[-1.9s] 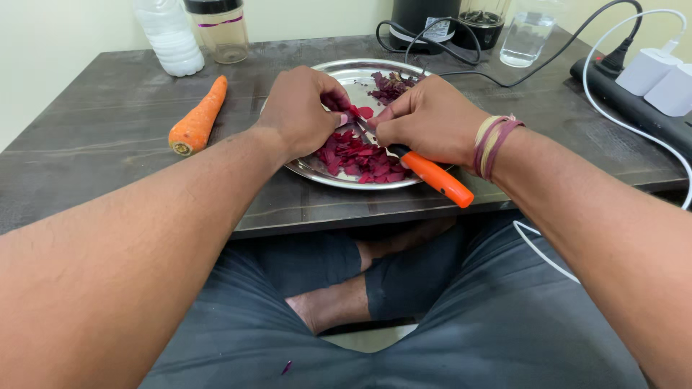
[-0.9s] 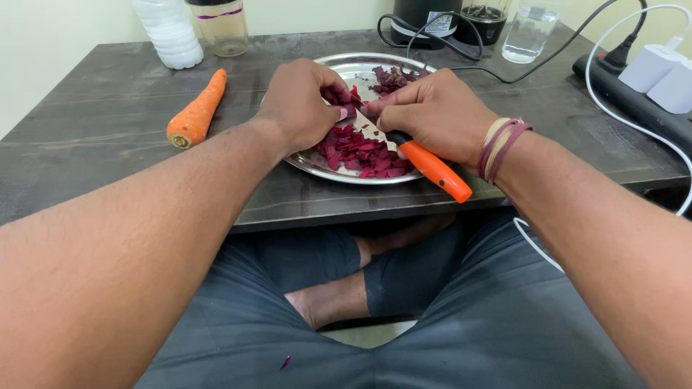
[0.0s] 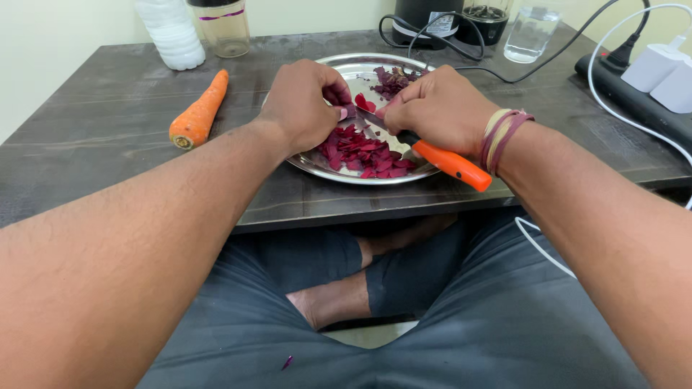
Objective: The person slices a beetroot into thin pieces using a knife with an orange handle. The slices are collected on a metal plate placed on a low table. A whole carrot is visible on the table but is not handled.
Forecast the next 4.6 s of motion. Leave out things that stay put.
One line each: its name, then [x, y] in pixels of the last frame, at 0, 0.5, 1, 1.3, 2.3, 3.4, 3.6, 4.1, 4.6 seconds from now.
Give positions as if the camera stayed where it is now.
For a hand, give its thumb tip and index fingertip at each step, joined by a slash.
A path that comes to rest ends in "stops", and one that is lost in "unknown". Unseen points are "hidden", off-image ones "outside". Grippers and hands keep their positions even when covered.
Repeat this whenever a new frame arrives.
knife with orange handle: [422, 147] [422, 145] [418, 146] [416, 149] [415, 154] [451, 154] [455, 153] [467, 151] [469, 138]
left hand: [345, 112]/[345, 101] [346, 111]/[347, 101] [345, 110]/[347, 99] [345, 112]/[347, 99] [343, 112]/[345, 102] [401, 115]/[388, 111] [414, 124]/[390, 136] [409, 117]/[387, 137] [350, 110]/[358, 95]
right hand: [391, 124]/[392, 131] [388, 119]/[392, 131] [388, 121]/[389, 132] [385, 123]/[383, 134] [382, 130]/[382, 130] [403, 138]/[420, 118] [408, 134]/[420, 122] [424, 146]/[431, 126] [431, 120]/[437, 109]

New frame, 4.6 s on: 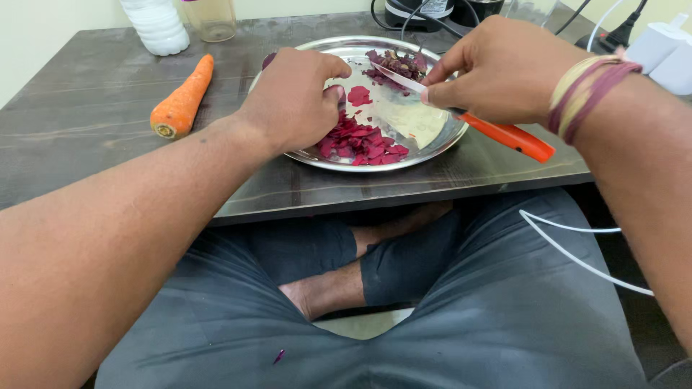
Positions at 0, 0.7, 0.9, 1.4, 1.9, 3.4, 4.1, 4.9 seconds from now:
knife with orange handle: [467, 117] [396, 103] [392, 116] [412, 82] [410, 103] [394, 128] stops
small beetroot chunk: hidden [322, 92] [314, 77] [326, 83] [333, 92] stops
left hand: [341, 89]/[349, 73] [321, 96]/[322, 83] [308, 81]/[323, 61] [329, 87]/[326, 81] [332, 92]/[328, 81] [336, 94]/[333, 84] [331, 91]/[329, 82] [337, 91]/[335, 84]
right hand: [427, 98]/[433, 86] [407, 109]/[410, 103] [400, 120]/[404, 111] [427, 83]/[431, 86] [388, 79]/[385, 92] [364, 104]/[359, 109] [373, 108]/[369, 113] [369, 111]/[371, 122]

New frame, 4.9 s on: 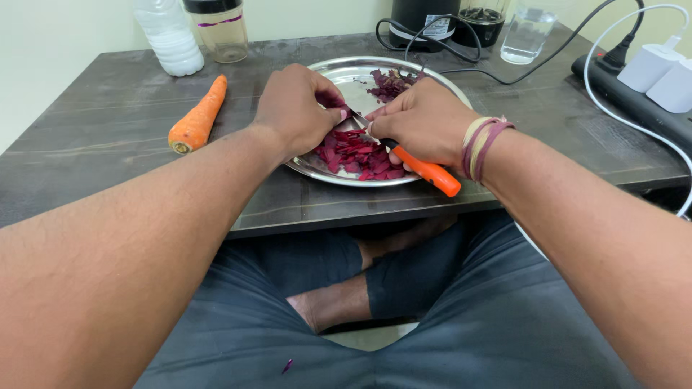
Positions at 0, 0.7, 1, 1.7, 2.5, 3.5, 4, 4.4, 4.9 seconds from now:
right hand: [373, 132]/[375, 143] [374, 124]/[365, 120] [375, 125]/[363, 120] [373, 126]/[361, 120] [375, 126]/[376, 139] [379, 134]/[385, 146] [376, 121]/[367, 119] [373, 127]/[372, 137] [379, 133]/[378, 142]

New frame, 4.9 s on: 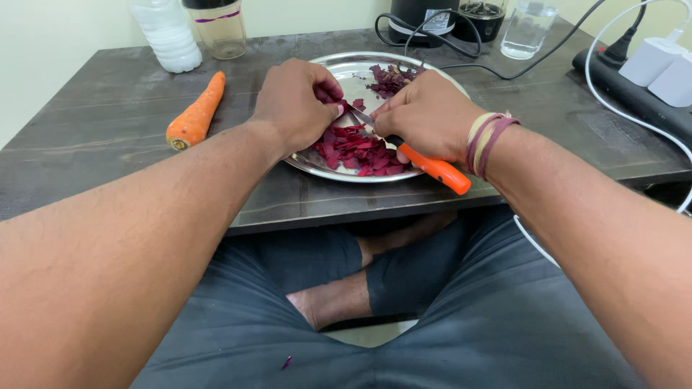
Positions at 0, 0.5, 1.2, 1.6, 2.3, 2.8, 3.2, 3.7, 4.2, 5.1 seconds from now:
right hand: [378, 129]/[377, 137] [374, 116]/[368, 121] [374, 127]/[384, 143] [381, 124]/[383, 137] [373, 123]/[371, 130] [378, 130]/[388, 143] [379, 114]/[375, 123] [376, 120]/[371, 131] [370, 130]/[372, 138] [372, 121]/[376, 129]

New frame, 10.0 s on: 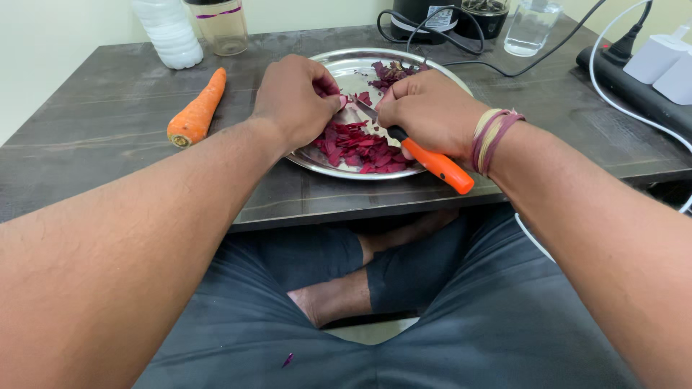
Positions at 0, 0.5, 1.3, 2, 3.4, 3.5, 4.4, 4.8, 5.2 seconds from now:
knife with orange handle: [410, 144] [405, 148] [403, 149] [404, 138] [481, 175] [485, 178] [440, 139] stops
left hand: [338, 101]/[334, 98] [338, 98]/[337, 94] [338, 99]/[337, 96] [324, 98]/[333, 89] [404, 133]/[386, 123] [406, 131]/[387, 118] [403, 152]/[401, 107] [398, 140]/[400, 99] [346, 97]/[351, 67]
right hand: [376, 116]/[378, 126] [371, 120]/[375, 132] [371, 126]/[375, 136] [375, 113]/[376, 118] [407, 133]/[415, 116] [404, 132]/[413, 116] [417, 106]/[409, 129] [422, 100]/[406, 117] [432, 107]/[418, 123]

